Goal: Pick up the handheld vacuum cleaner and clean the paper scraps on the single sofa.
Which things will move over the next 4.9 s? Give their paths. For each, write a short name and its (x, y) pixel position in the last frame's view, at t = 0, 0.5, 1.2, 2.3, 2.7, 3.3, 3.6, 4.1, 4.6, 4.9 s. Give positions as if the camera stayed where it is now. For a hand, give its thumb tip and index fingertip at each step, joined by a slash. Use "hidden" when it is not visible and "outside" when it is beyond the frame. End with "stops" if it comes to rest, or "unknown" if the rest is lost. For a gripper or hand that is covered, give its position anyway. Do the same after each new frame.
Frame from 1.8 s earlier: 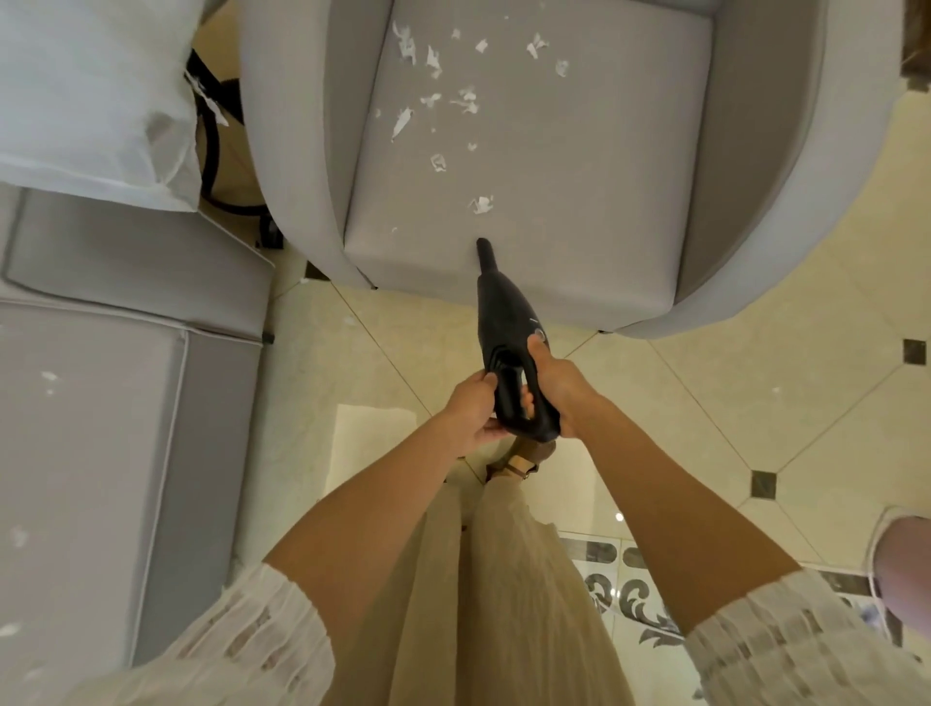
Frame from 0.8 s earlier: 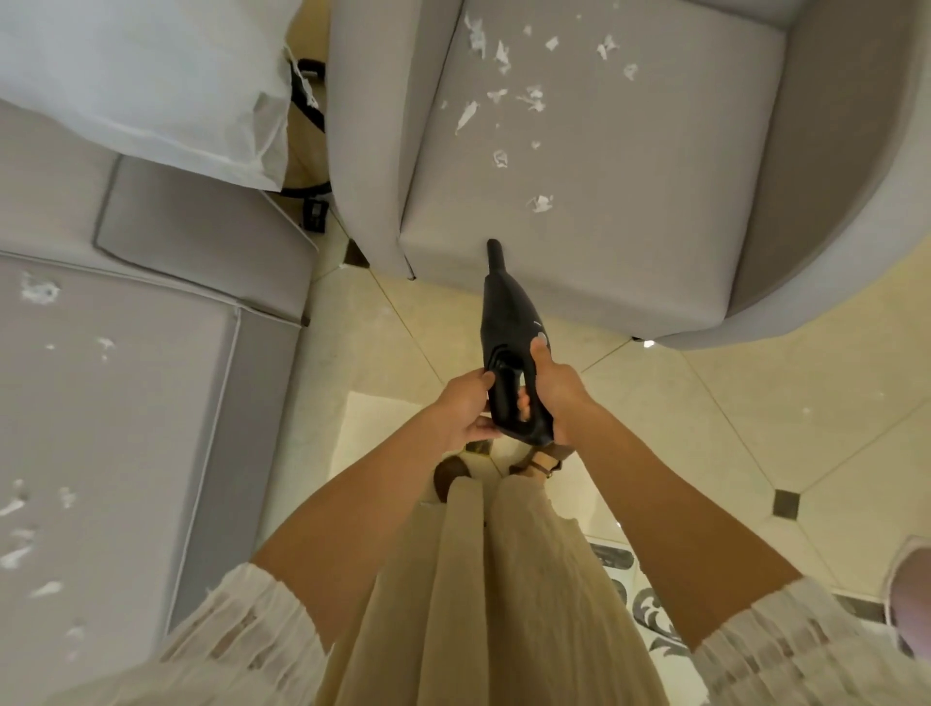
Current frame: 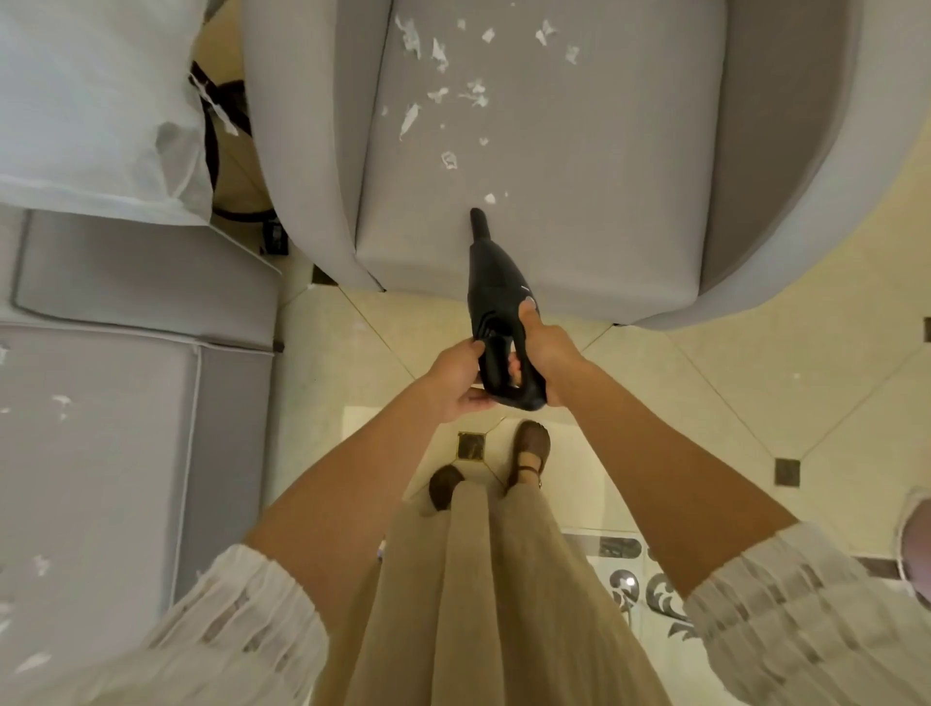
black handheld vacuum body with handle: (508, 354) (521, 328) (562, 327) (578, 268) (563, 185) (573, 217) (565, 161) (579, 181) (630, 214) (630, 156)
black vacuum dust box with nozzle: (490, 268) (503, 246) (527, 240) (556, 180) (564, 108) (573, 131) (571, 81) (582, 90) (620, 123) (627, 64)
left hand: (480, 346)/(501, 346) (497, 324)/(515, 327) (541, 324)/(558, 327) (550, 256)/(574, 264) (539, 166)/(557, 184) (541, 190)/(570, 215) (537, 140)/(566, 161) (556, 155)/(578, 179) (602, 204)/(620, 218) (606, 150)/(624, 160)
right hand: (524, 298)/(505, 346) (538, 276)/(518, 323) (570, 276)/(559, 325) (594, 211)/(577, 264) (589, 129)/(559, 177) (606, 167)/(575, 202) (593, 111)/(557, 154) (605, 131)/(575, 177) (660, 176)/(630, 211) (655, 115)/(628, 153)

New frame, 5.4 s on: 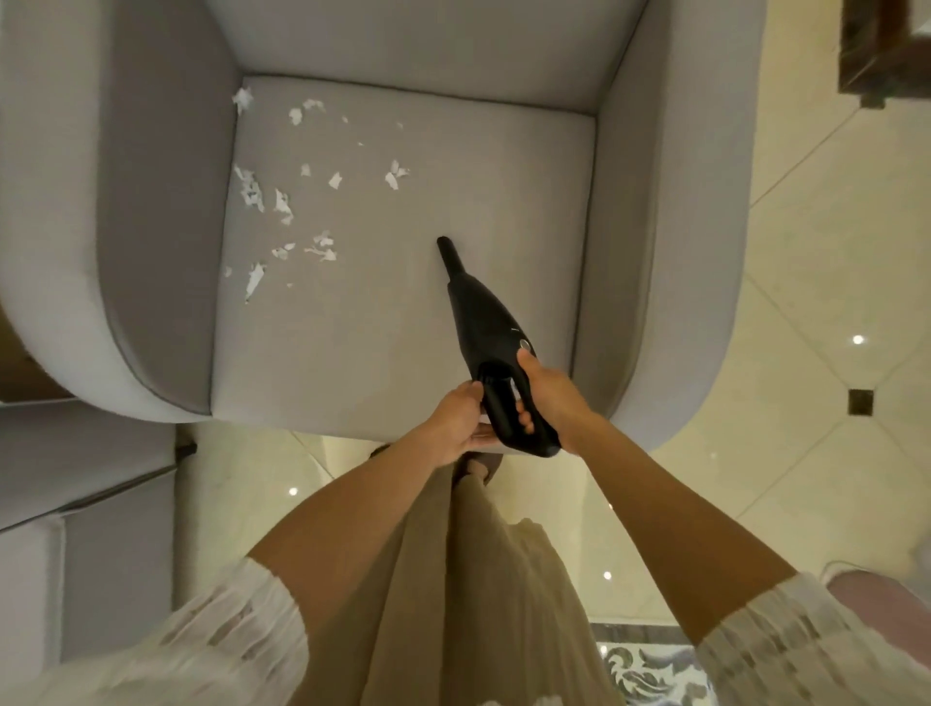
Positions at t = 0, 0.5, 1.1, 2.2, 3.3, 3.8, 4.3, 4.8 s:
black handheld vacuum body with handle: (511, 396) (468, 304) (482, 350) (451, 316) (430, 312) (397, 289) (429, 357) (382, 276)
black vacuum dust box with nozzle: (470, 301) (436, 220) (451, 257) (419, 234) (394, 226) (361, 216) (392, 278) (347, 202)
left hand: (478, 386)/(499, 389) (450, 305)/(471, 306) (455, 344)/(478, 350) (438, 328)/(459, 328) (415, 318)/(434, 316) (392, 302)/(408, 301) (417, 365)/(437, 364) (375, 293)/(392, 290)
right hand: (520, 350)/(508, 393) (477, 254)/(466, 303) (494, 301)/(480, 348) (446, 291)/(455, 317) (423, 291)/(434, 310) (390, 271)/(407, 289) (422, 340)/(438, 350) (377, 257)/(396, 277)

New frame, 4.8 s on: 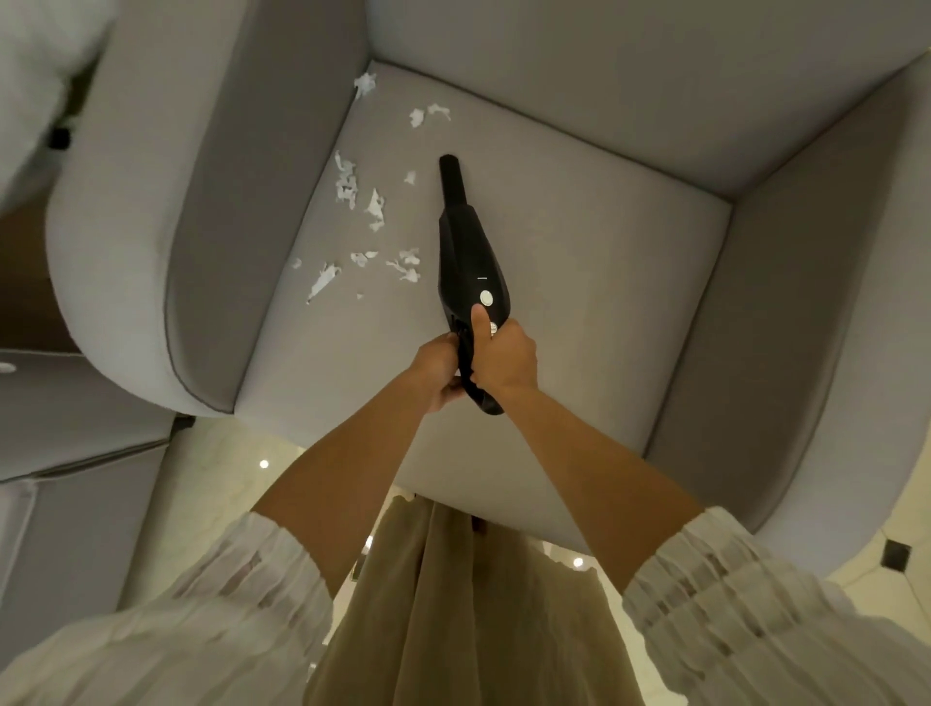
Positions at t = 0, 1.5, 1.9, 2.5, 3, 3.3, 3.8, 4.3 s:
black handheld vacuum body with handle: (476, 323) (487, 235) (526, 253) (421, 213) (460, 313) (444, 262) (493, 378) (497, 372)
black vacuum dust box with nozzle: (463, 234) (471, 142) (514, 162) (389, 128) (439, 219) (421, 174) (476, 282) (474, 294)
left hand: (461, 339)/(482, 342) (464, 246)/(485, 251) (504, 267)/(526, 270) (404, 234)/(428, 236) (448, 330)/(469, 331) (431, 282)/(450, 284) (479, 392)/(501, 397) (484, 399)/(506, 408)
right hand: (480, 305)/(487, 327) (497, 196)/(492, 242) (538, 218)/(532, 262) (423, 174)/(428, 221) (464, 291)/(467, 322) (444, 234)/(453, 271) (494, 356)/(501, 379) (495, 344)/(499, 376)

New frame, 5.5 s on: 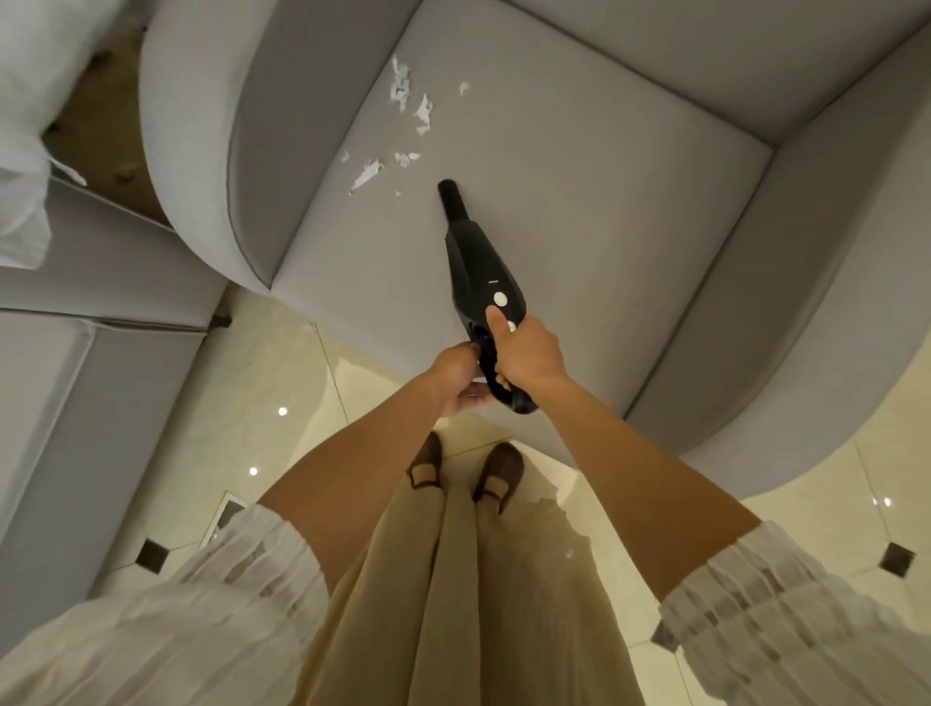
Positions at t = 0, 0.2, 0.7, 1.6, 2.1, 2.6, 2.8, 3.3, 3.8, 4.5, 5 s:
black handheld vacuum body with handle: (492, 329) (510, 360) (477, 264) (461, 309) (439, 211) (449, 284) (441, 248) (439, 235) (468, 350) (446, 345) (409, 296)
black vacuum dust box with nozzle: (470, 247) (485, 273) (464, 180) (448, 218) (423, 125) (430, 190) (422, 158) (417, 150) (441, 264) (417, 261) (378, 218)
left hand: (479, 350)/(501, 355) (492, 375)/(517, 379) (460, 286)/(480, 286) (445, 321)/(468, 327) (423, 234)/(437, 234) (432, 294)/(452, 299) (426, 264)/(444, 268) (425, 257)/(444, 258) (453, 368)/(475, 375) (433, 365)/(455, 369) (395, 320)/(416, 325)
right hand: (490, 305)/(499, 336) (511, 337)/(517, 362) (473, 234)/(478, 270) (459, 288)/(466, 314) (434, 180)/(444, 217) (443, 260)/(455, 288) (435, 220)/(447, 256) (430, 207)/(444, 242) (460, 327)/(471, 355) (433, 320)/(446, 354) (395, 271)/(415, 302)

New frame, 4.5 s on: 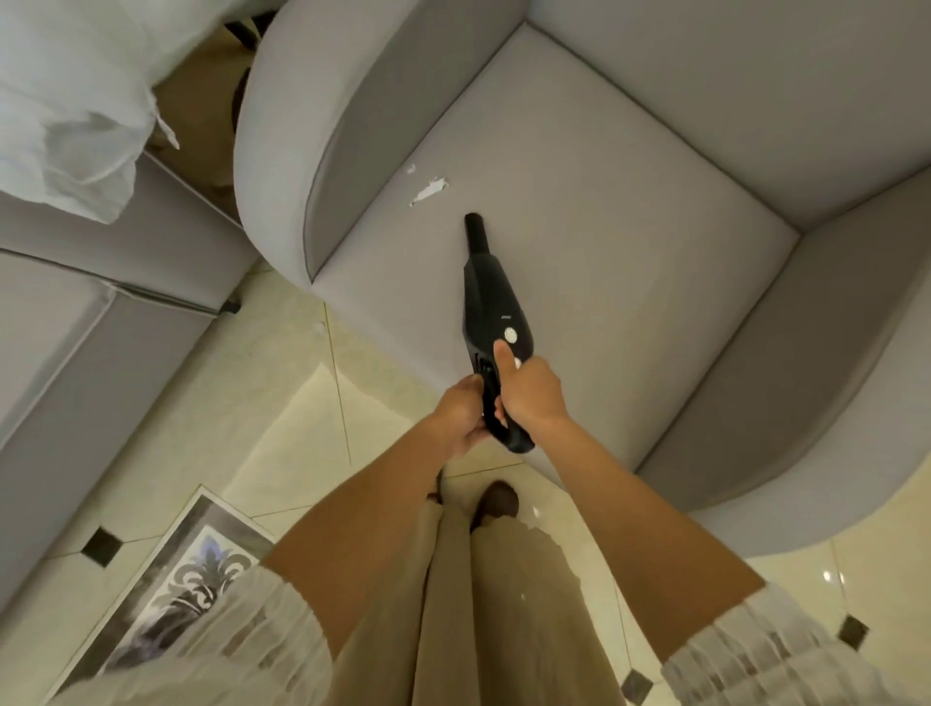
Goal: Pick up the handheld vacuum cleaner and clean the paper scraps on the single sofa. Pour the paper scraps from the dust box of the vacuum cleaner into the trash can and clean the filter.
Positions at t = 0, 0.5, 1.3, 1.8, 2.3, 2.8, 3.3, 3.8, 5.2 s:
black handheld vacuum body with handle: (500, 367) (470, 314) (466, 392) (448, 308) (540, 411) (644, 537) outside outside outside
black vacuum dust box with nozzle: (486, 281) (455, 234) (447, 301) (432, 229) (536, 324) (612, 436) (477, 617) outside outside
left hand: (482, 385)/(506, 392) (450, 334)/(473, 342) (450, 406)/(478, 415) (429, 327)/(451, 338) (520, 424)/(541, 436) (612, 544)/(653, 584) (497, 658)/(537, 626) outside outside
right hand: (496, 340)/(497, 376) (464, 287)/(472, 320) (460, 369)/(470, 398) (440, 281)/(450, 317) (541, 387)/(537, 414) (671, 519)/(644, 554) outside outside outside

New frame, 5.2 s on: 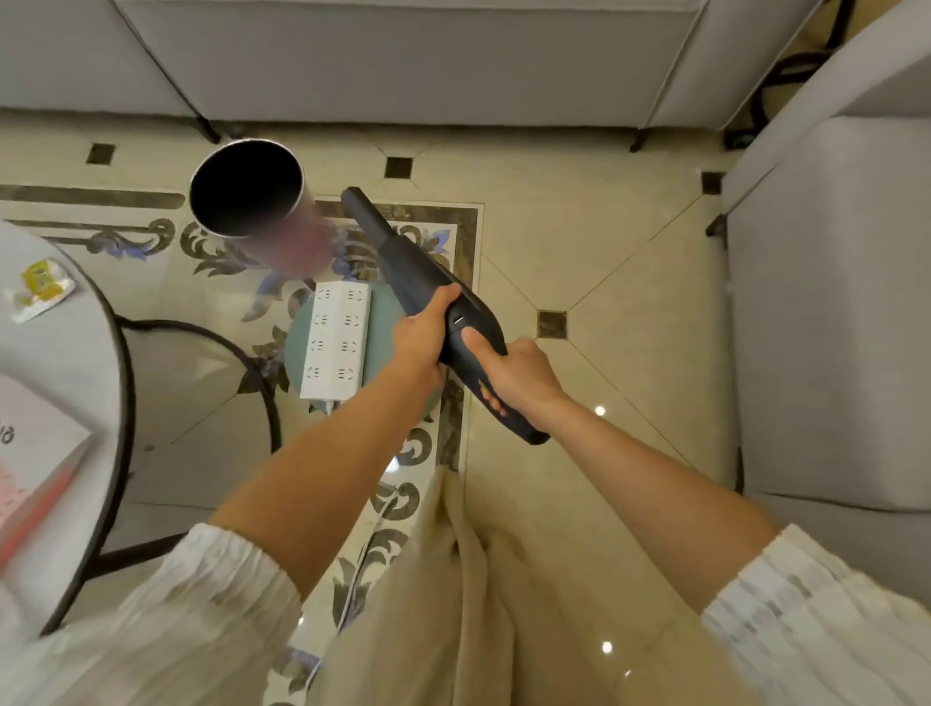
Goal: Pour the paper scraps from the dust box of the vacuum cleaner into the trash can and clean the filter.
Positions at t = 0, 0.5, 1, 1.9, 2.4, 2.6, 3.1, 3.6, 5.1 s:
black handheld vacuum body with handle: (487, 367) (450, 341) (433, 286) (411, 225) (465, 223) (511, 234) (570, 265) (573, 277) (615, 331)
black vacuum dust box with nozzle: (407, 266) (378, 266) (340, 218) (355, 169) (422, 152) (467, 161) (534, 182) (532, 197) (534, 230)
pink trash can with black interior: (259, 207) (259, 207) (259, 207) (258, 208) (419, 207) (476, 229) (522, 276) stops
left hand: (464, 289)/(454, 307) (424, 278)/(413, 287) (387, 224)/(391, 231) (299, 222)/(287, 216) (416, 236)/(422, 239) (472, 260)/(477, 262) (512, 234)/(518, 238) (563, 206)/(549, 212) (552, 228)/(547, 236)
right hand: (467, 328)/(483, 375) (432, 315)/(443, 355) (414, 261)/(425, 301) (396, 196)/(405, 227) (458, 189)/(462, 225) (503, 199)/(505, 236) (568, 226)/(561, 265) (568, 254)/(570, 289) (599, 337)/(608, 344)

